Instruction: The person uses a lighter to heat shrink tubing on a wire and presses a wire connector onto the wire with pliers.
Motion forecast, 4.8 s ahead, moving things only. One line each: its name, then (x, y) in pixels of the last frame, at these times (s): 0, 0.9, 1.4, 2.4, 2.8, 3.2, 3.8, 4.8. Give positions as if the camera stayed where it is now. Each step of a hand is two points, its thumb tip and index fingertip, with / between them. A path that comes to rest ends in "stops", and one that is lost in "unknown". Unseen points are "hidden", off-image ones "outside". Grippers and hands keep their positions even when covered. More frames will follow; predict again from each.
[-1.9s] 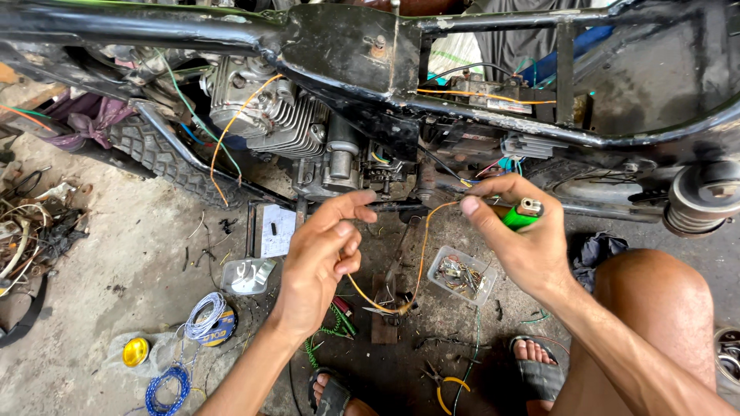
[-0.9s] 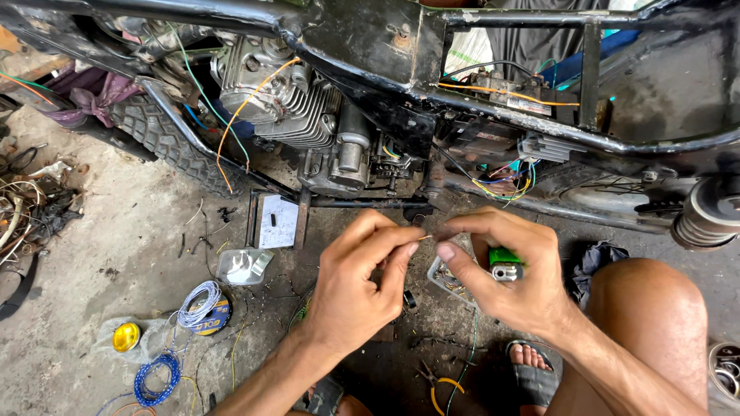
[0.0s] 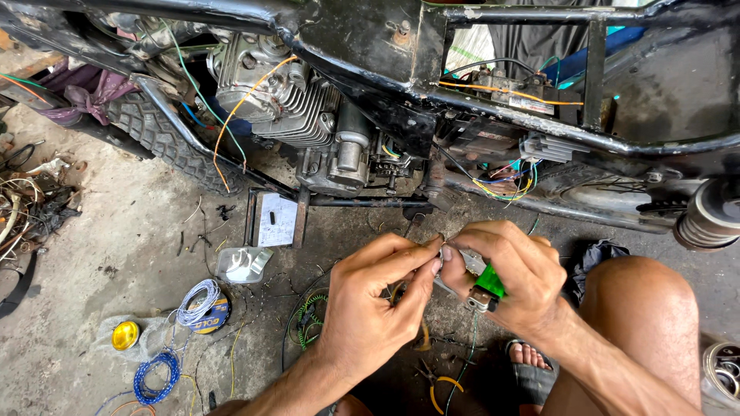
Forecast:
orange wire piece: (439, 242) (417, 231) (433, 250) (425, 245) (427, 248) (433, 252) (428, 259) (397, 267)
green lighter: (488, 287) (507, 263) (507, 252) (501, 255) (486, 252) (493, 247) (507, 267) (470, 282)
left hand: (437, 262)/(446, 246) (408, 240)/(416, 227) (412, 252)/(430, 249) (416, 244)/(421, 244) (421, 245)/(430, 239) (431, 258)/(430, 250) (428, 263)/(429, 258) (392, 271)/(395, 268)
right hand: (451, 243)/(457, 242) (444, 250)/(433, 237) (439, 257)/(443, 250) (439, 248)/(440, 243) (437, 249)/(437, 248) (439, 251)/(444, 258) (441, 269)/(445, 266) (478, 284)/(470, 285)

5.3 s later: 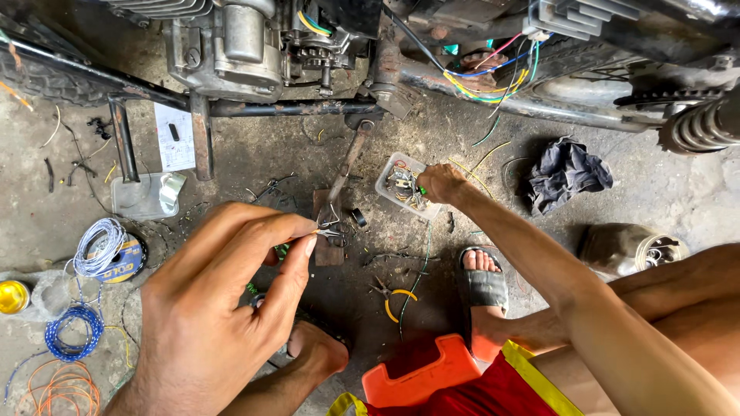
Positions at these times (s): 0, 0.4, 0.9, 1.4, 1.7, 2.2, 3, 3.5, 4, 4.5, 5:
orange wire piece: (317, 231) (306, 229) (266, 239) (244, 219) (234, 211) (304, 276) (371, 238) (380, 242) (82, 276) (336, 277) (307, 270)
green lighter: (421, 191) (420, 199) (421, 205) (423, 200) (426, 183) (538, 185) (538, 177) (534, 196) (517, 190) (528, 202) (532, 233)
brass wire connector: hidden hidden hidden hidden hidden (412, 198) (394, 196) (397, 211) (401, 215) (407, 231) (398, 223)
left hand: (302, 235)/(314, 233) (294, 234)/(302, 232) (270, 235)/(281, 237) (251, 221)/(263, 211) (225, 218)/(258, 196) (320, 268)/(337, 244) (331, 249)/(360, 251) (339, 259)/(371, 242) (356, 264)/(389, 248) (397, 272)/(394, 255) (373, 249)/(374, 244)
right hand: (415, 183)/(429, 195) (423, 191)/(429, 204) (418, 183)/(423, 204) (427, 208)/(431, 203) (425, 195)/(431, 193) (431, 211)/(422, 184) (419, 207)/(411, 189) (412, 222)/(404, 205) (402, 217)/(400, 206) (416, 219)/(423, 201) (411, 238)/(402, 195)

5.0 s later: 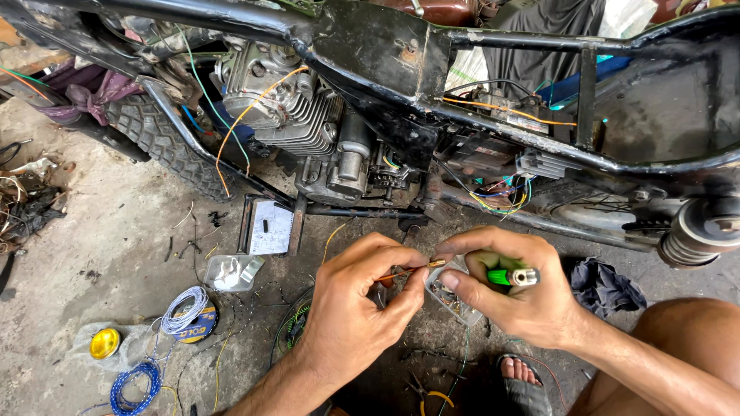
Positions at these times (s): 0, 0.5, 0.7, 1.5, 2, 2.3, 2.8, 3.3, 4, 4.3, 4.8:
orange wire piece: (393, 276) (394, 279) (394, 278) (386, 288) (400, 282) (402, 281) (337, 253) (326, 272) (385, 289) stops
green lighter: (510, 277) (508, 270) (512, 267) (516, 270) (524, 274) (525, 275) (519, 264) (514, 272) (505, 292) stops
brass wire connector: (437, 263) (442, 263) (444, 263) (446, 265) (451, 259) (451, 264) (447, 267) (446, 268) (436, 280) (437, 281) (443, 272)
left hand: (425, 269)/(425, 266) (427, 271)/(431, 266) (430, 270)/(433, 268) (430, 277)/(438, 267) (429, 280)/(438, 257) (422, 276)/(429, 255) (424, 279)/(435, 272) (421, 280)/(434, 275) (420, 286)/(425, 288) (420, 287)/(428, 287) (429, 279)/(435, 279)
right hand: (444, 278)/(440, 254) (442, 274)/(442, 272) (446, 274)/(444, 269) (447, 275)/(449, 274) (454, 269)/(458, 270) (453, 276)/(459, 277) (452, 276)/(457, 282) (447, 279)/(448, 280) (437, 289)/(440, 286) (437, 289)/(440, 286) (444, 277)/(448, 278)

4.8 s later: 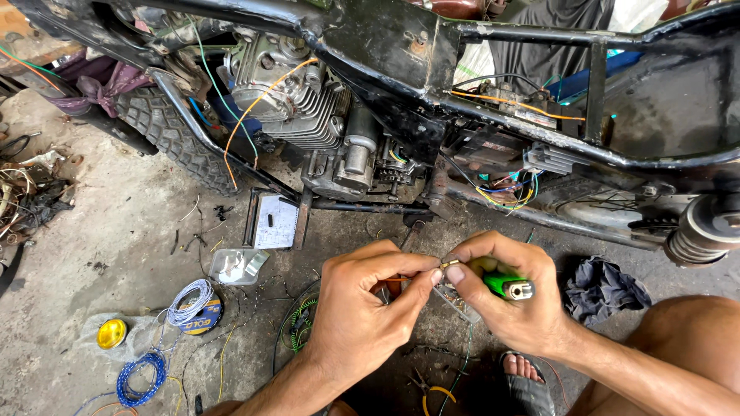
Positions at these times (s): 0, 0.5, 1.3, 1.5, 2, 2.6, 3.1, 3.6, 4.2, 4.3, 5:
orange wire piece: (395, 280) (396, 283) (403, 272) (399, 269) (371, 266) (353, 271) (352, 263) (347, 272) (333, 260) (339, 258) (334, 244)
green lighter: (508, 287) (506, 287) (495, 289) (494, 281) (448, 277) (422, 325) (435, 324) stops
brass wire connector: (450, 263) (449, 267) (442, 261) (437, 259) (413, 253) (393, 259) (396, 250) (397, 259) (375, 248) (374, 244) (379, 230)
yellow-handled pliers: (425, 389) (425, 389) (425, 389) (425, 389) (425, 389) (425, 389) (422, 389) (388, 384) hidden hidden hidden
left hand: (436, 269)/(442, 269) (435, 274)/(441, 274) (427, 268)/(433, 266) (423, 265)/(430, 263) (400, 259)/(406, 257) (380, 265)/(385, 263) (383, 258)/(389, 256) (383, 267)/(389, 268) (362, 256)/(367, 254) (364, 251)/(370, 252) (367, 238)/(369, 231)
right hand: (450, 269)/(454, 270) (449, 272)/(451, 273) (443, 266)/(449, 269) (440, 267)/(442, 258) (439, 279)/(441, 289) (416, 338)/(430, 322) (423, 409)/(434, 396) (411, 368)/(417, 358) (382, 357)/(390, 360) (385, 328)/(375, 338) (373, 358)/(378, 355)

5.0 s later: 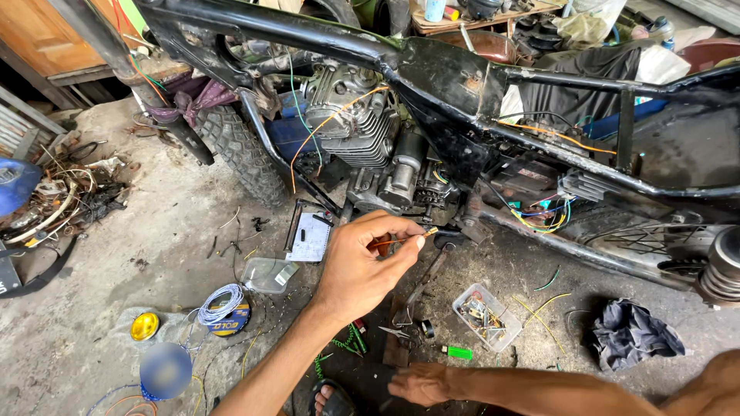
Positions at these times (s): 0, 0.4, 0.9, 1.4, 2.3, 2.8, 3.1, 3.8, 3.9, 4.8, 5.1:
orange wire piece: (391, 242) (389, 237) (415, 244) (448, 250) (475, 251) (478, 246) (475, 246) (429, 241) (422, 245) (444, 255) (444, 257)
brass wire connector: (430, 232) (430, 226) (456, 237) (475, 248) (489, 251) (489, 248) (487, 247) (464, 234) (465, 235) (478, 250) (479, 253)
yellow-handled pliers: hidden hidden (525, 237) (515, 250) (533, 261) (527, 263) (531, 265) (496, 236) (489, 244) (539, 245) (540, 246)
left hand: (420, 238)/(422, 233) (420, 236)/(423, 228) (443, 244)/(448, 244) (463, 250)/(467, 245) (476, 255)/(483, 246) (479, 251)/(482, 241) (475, 249)/(480, 243) (454, 240)/(459, 235) (452, 240)/(459, 236) (468, 251)/(472, 245) (470, 254)/(475, 249)
right hand: (392, 378)/(397, 376) (442, 256)/(431, 263) (475, 252)/(466, 240) (475, 252)/(476, 252) (489, 257)/(489, 253) (488, 252)/(492, 250) (486, 252)/(490, 250) (490, 257)/(471, 256) (478, 267)/(462, 251) (484, 256)/(483, 259) (486, 259)/(484, 262)

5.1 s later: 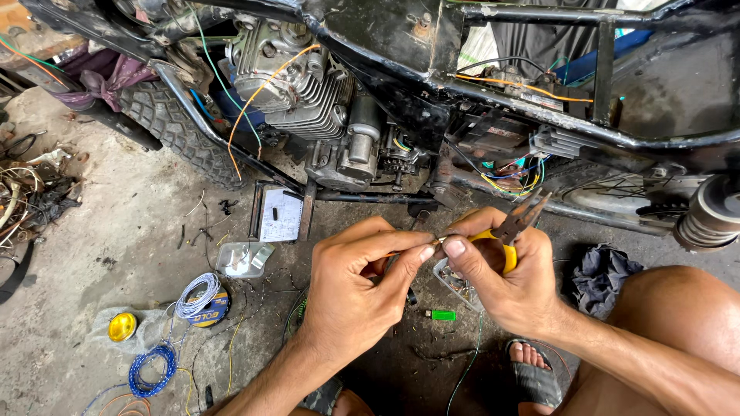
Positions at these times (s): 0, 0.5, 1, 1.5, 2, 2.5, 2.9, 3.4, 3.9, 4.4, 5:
orange wire piece: (399, 253) (413, 254) (416, 254) (414, 254) (406, 253) (393, 251) (387, 253) (390, 256) (390, 256) (380, 250) (391, 248)
brass wire connector: (441, 240) (445, 243) (446, 244) (446, 244) (442, 245) (435, 240) (435, 243) (441, 245) (440, 245) (427, 232) (429, 228)
yellow-handled pliers: (506, 232) (502, 232) (509, 232) (507, 236) (505, 241) (473, 238) (452, 252) (451, 248) (448, 254) (439, 244) (440, 246)
left hand: (429, 246)/(433, 240) (438, 254)/(441, 244) (436, 251)/(442, 243) (436, 251)/(439, 247) (432, 252)/(436, 249) (423, 248)/(424, 244) (423, 251)/(426, 248) (427, 256)/(428, 250) (427, 255)/(428, 250) (417, 243)/(418, 240) (416, 240)/(416, 240)
right hand: (451, 244)/(450, 247) (455, 247)/(454, 239) (457, 246)/(455, 238) (455, 247)/(457, 240) (451, 248)/(452, 242) (452, 251)/(445, 242) (445, 273)/(432, 239) (446, 264)/(434, 223) (452, 266)/(456, 267) (449, 258)/(444, 263) (449, 261)/(450, 280)

